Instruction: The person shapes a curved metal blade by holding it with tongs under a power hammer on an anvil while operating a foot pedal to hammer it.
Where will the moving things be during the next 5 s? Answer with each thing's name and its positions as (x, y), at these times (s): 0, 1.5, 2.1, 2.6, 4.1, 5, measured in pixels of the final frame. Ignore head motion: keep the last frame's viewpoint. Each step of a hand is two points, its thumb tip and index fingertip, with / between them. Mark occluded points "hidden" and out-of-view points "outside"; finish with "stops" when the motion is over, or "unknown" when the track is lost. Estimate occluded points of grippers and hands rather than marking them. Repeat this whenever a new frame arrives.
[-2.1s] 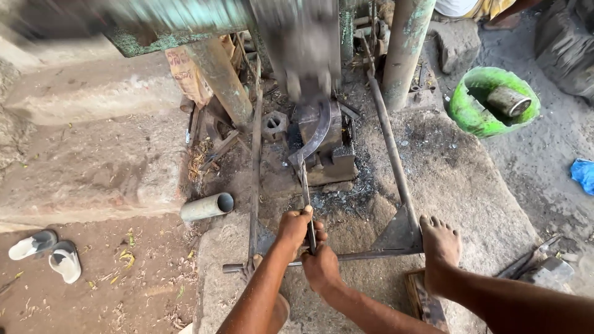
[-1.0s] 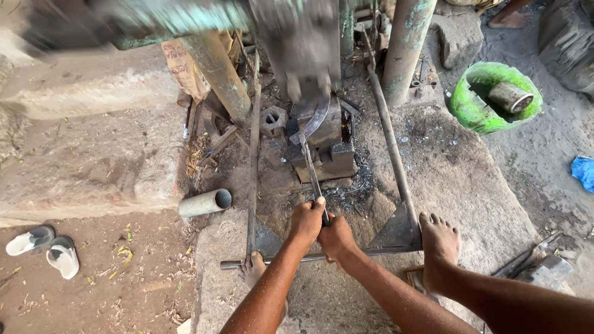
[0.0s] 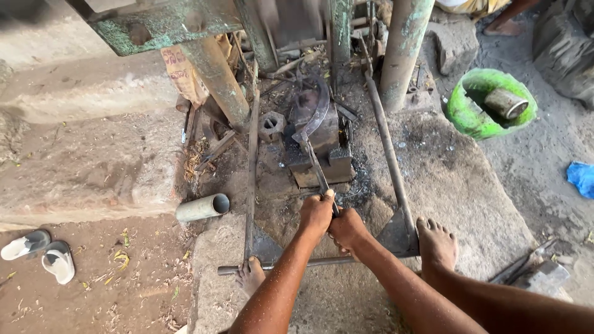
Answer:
long metal tongs: (321, 179) (319, 179) (311, 183) (308, 192) (315, 182) (331, 165)
left hand: (330, 191)/(333, 206) (326, 187)/(330, 202) (318, 193)/(322, 210) (311, 207)/(314, 216) (321, 193)/(325, 206) (340, 178)/(340, 187)
right hand: (328, 221)/(328, 228) (326, 223)/(327, 229) (314, 231)/(315, 229) (304, 240)/(307, 233) (318, 230)/(320, 226) (340, 204)/(346, 213)

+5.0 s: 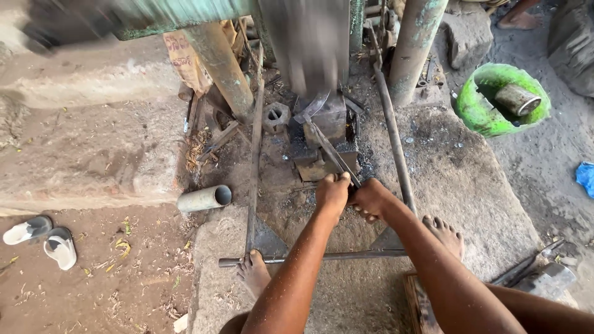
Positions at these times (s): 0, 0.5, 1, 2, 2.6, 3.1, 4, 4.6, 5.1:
long metal tongs: (337, 161) (327, 164) (318, 168) (299, 189) (296, 195) (311, 176) (321, 165) stops
dark curved metal blade: (318, 101) (312, 104) (311, 100) (308, 119) (306, 122) (317, 114) (322, 98) (319, 112) (321, 104)
left hand: (346, 174)/(345, 183) (335, 173)/(338, 187) (328, 177)/(335, 189) (304, 204)/(309, 212) (302, 208)/(307, 219) (317, 188)/(323, 199) (330, 172)/(335, 187) (329, 178)/(333, 189) (334, 178)/(332, 192)
right hand: (345, 201)/(351, 210) (338, 206)/(344, 214) (330, 218)/(337, 224) (302, 240)/(303, 242) (296, 243)/(301, 228) (314, 224)/(316, 228) (328, 212)/(329, 213) (327, 217)/(327, 220) (333, 213)/(337, 220)

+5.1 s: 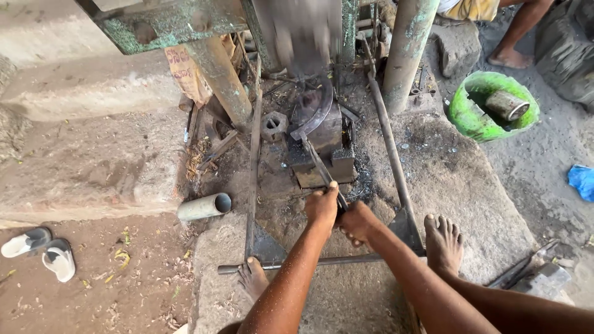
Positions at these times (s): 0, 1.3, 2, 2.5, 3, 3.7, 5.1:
long metal tongs: (324, 173) (336, 218) (407, 200) (418, 186) (409, 188) stops
dark curved metal blade: (322, 111) (208, 232) (186, 258) (231, 208) (224, 210) (229, 206) (232, 203)
left hand: (335, 184)/(334, 198) (351, 221)/(357, 229) (425, 181)/(427, 197) (431, 166)/(434, 181) (426, 167)/(426, 183) (426, 166)/(425, 181) (422, 159)/(421, 177)
right hand: (335, 219)/(339, 226) (349, 263)/(351, 260) (411, 262)/(418, 265) (441, 247)/(455, 250) (437, 249)/(444, 252) (435, 247)/(442, 251) (435, 245)/(441, 246)

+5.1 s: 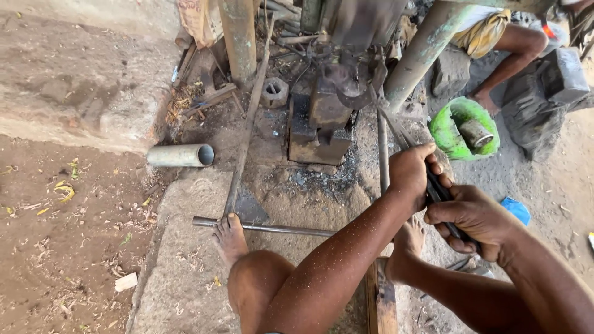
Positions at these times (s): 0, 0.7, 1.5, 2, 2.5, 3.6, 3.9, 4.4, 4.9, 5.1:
long metal tongs: (418, 162) (411, 154) (380, 172) (371, 160) (371, 189) (424, 170) (407, 195) (435, 191) (411, 231) (411, 228)
dark curved metal blade: (354, 101) (357, 99) (362, 112) (362, 98) (364, 127) (431, 131) (419, 144) stops
left hand: (434, 144)/(431, 158) (432, 144)/(429, 156) (387, 185)/(378, 193) (378, 174)/(369, 186) (388, 196)/(370, 209) (386, 178)/(369, 123) (395, 170)/(382, 115) (386, 136)/(358, 78) (369, 134)/(335, 78) (372, 138)/(344, 79)
right hand: (432, 216)/(436, 218) (424, 211)/(430, 214) (367, 223)/(371, 228) (357, 212)/(361, 217) (358, 233)/(356, 235) (411, 181)/(408, 185) (406, 199)/(399, 202) (477, 202)/(463, 202) (428, 233)/(419, 230) (432, 234)/(425, 232)

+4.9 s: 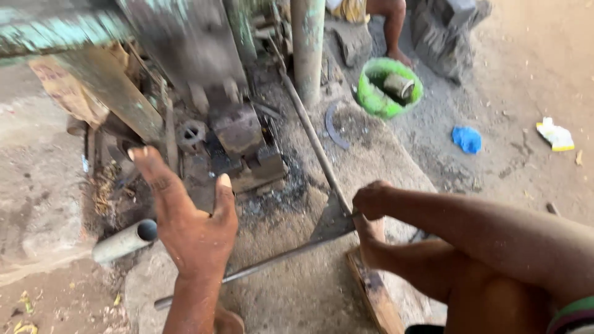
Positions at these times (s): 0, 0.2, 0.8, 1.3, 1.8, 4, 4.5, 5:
long metal tongs: (356, 215) (355, 213) (374, 210) (375, 213) (382, 211) (348, 101) (343, 98) (342, 107)
left hand: (225, 176)/(143, 151) (228, 180)/(153, 148) (238, 192)/(175, 154) (235, 196)/(177, 160) (239, 193)/(184, 157) unknown
right hand: (371, 211)/(364, 211) (374, 211)/(369, 211) (359, 232)/(360, 220) (366, 236)/(366, 220) (369, 236)/(371, 220) (345, 119)/(338, 120) (339, 117)/(336, 116) (341, 130)/(337, 133)

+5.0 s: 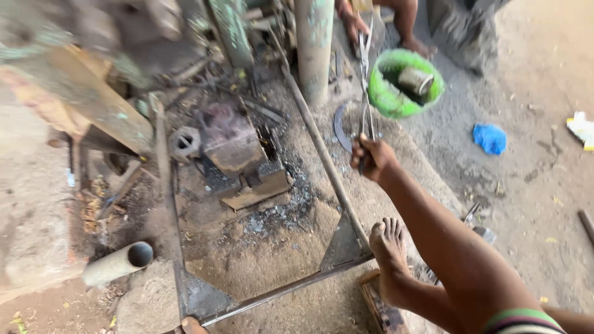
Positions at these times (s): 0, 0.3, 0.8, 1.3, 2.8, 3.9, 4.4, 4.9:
long metal tongs: (366, 109) (361, 171) (334, 168) (307, 161) (295, 194) (307, 197) (277, 182) (284, 179)
curved blade with red-hot tip: hidden (335, 143) (281, 132) (240, 111) hidden (259, 146) (210, 121) (241, 130)
left hand: (229, 321)/(208, 311) outside outside outside/(365, 322) outside/(350, 310) (309, 279)/(299, 248) (293, 200)/(292, 211) (293, 203)/(297, 211)
right hand: (364, 138)/(359, 141) (388, 196)/(393, 198) (351, 193)/(357, 195) (325, 192)/(329, 194) (298, 225)/(297, 218) (311, 232)/(306, 209) (283, 227)/(282, 217) (286, 217)/(284, 206)

